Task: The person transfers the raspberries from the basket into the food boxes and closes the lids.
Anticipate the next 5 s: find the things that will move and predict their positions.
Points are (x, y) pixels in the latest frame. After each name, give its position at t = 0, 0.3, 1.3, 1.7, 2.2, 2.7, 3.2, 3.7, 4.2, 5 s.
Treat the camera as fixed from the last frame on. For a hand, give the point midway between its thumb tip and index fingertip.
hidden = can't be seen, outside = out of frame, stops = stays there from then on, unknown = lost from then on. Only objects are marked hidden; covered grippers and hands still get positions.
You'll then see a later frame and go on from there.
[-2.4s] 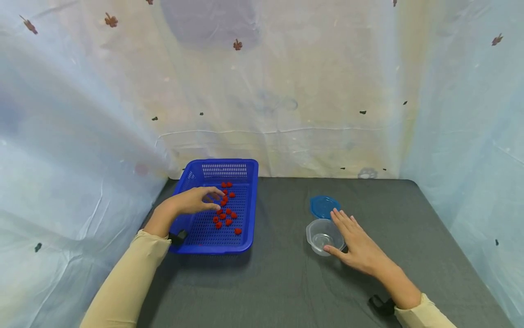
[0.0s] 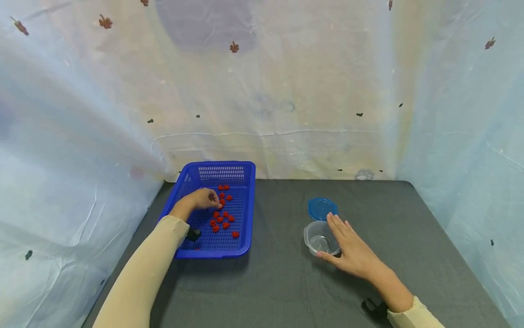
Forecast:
red raspberry: (220, 207) (221, 207) (219, 205) (218, 203) (222, 201) (230, 198) (244, 196) (259, 200) (275, 204) (297, 210)
left hand: (215, 207) (215, 208) (212, 206) (213, 205) (215, 202) (223, 198) (237, 198) (254, 201) (270, 206) (292, 212)

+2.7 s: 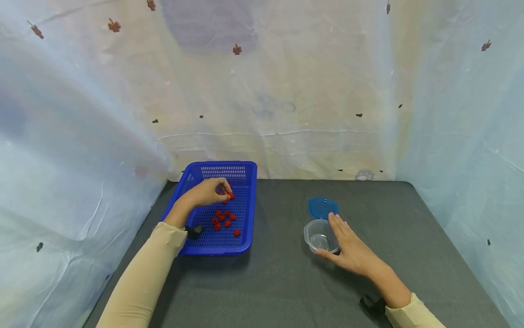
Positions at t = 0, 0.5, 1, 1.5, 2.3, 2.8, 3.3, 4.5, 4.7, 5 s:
red raspberry: (232, 196) (246, 194) (261, 197) (276, 201) (297, 207) (307, 215) (310, 221) hidden hidden hidden
left hand: (226, 197) (239, 196) (255, 199) (271, 204) (292, 210) (303, 218) (306, 224) (291, 209) (286, 204) (273, 195)

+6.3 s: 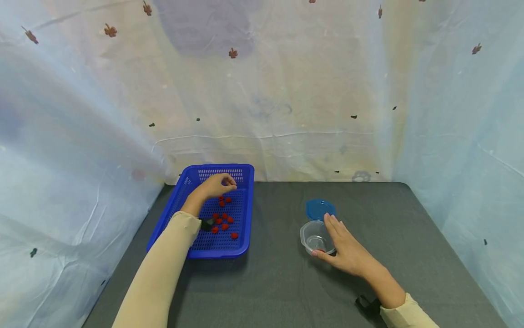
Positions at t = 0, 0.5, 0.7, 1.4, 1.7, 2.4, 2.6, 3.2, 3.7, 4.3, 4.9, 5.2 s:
red raspberry: (222, 203) (222, 203) (222, 203) (222, 203) (222, 203) (222, 203) (222, 204) (222, 203) (224, 199) (229, 193) (239, 187) (243, 184)
left hand: (231, 188) (222, 194) (221, 196) (218, 203) (217, 204) (217, 204) (217, 204) (217, 203) (218, 199) (225, 193) (234, 187) (240, 185)

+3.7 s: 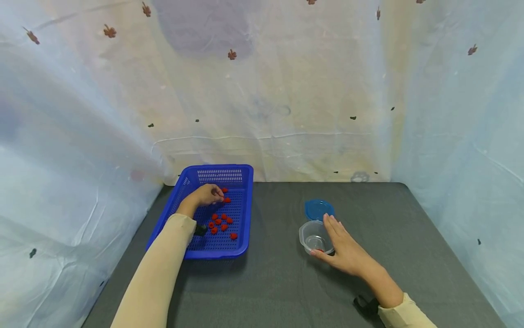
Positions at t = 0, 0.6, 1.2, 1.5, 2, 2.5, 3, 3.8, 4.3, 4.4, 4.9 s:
red raspberry: (224, 200) (229, 193) (238, 187) (243, 185) (257, 186) (269, 191) (282, 197) (299, 206) (307, 215) (308, 215) (312, 222)
left hand: (218, 200) (225, 194) (233, 187) (239, 185) (254, 186) (266, 192) (279, 200) (297, 208) (305, 217) (305, 219) (309, 225)

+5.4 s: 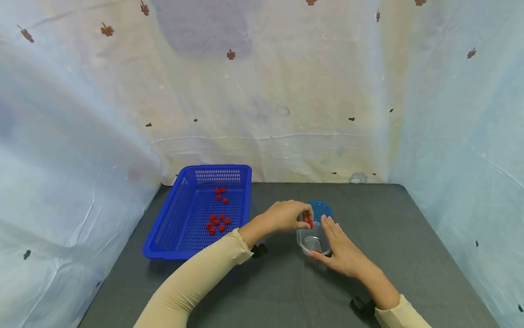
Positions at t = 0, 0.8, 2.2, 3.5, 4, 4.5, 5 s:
red raspberry: (311, 225) (307, 248) stops
left hand: (308, 228) (305, 224) (255, 185) (225, 190) (219, 192) (214, 195) (215, 198)

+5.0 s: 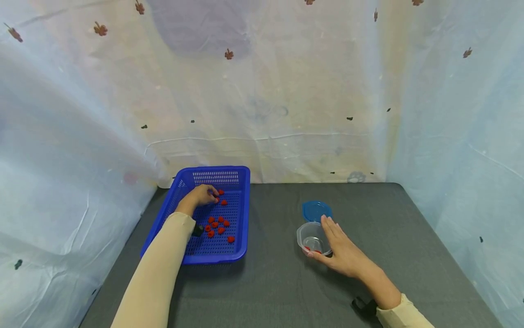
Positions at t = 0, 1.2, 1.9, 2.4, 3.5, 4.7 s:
red raspberry: (216, 200) (217, 200) (219, 193) (222, 190) (248, 192) (281, 203)
left hand: (213, 200) (212, 202) (213, 193) (218, 190) (244, 194) (279, 206)

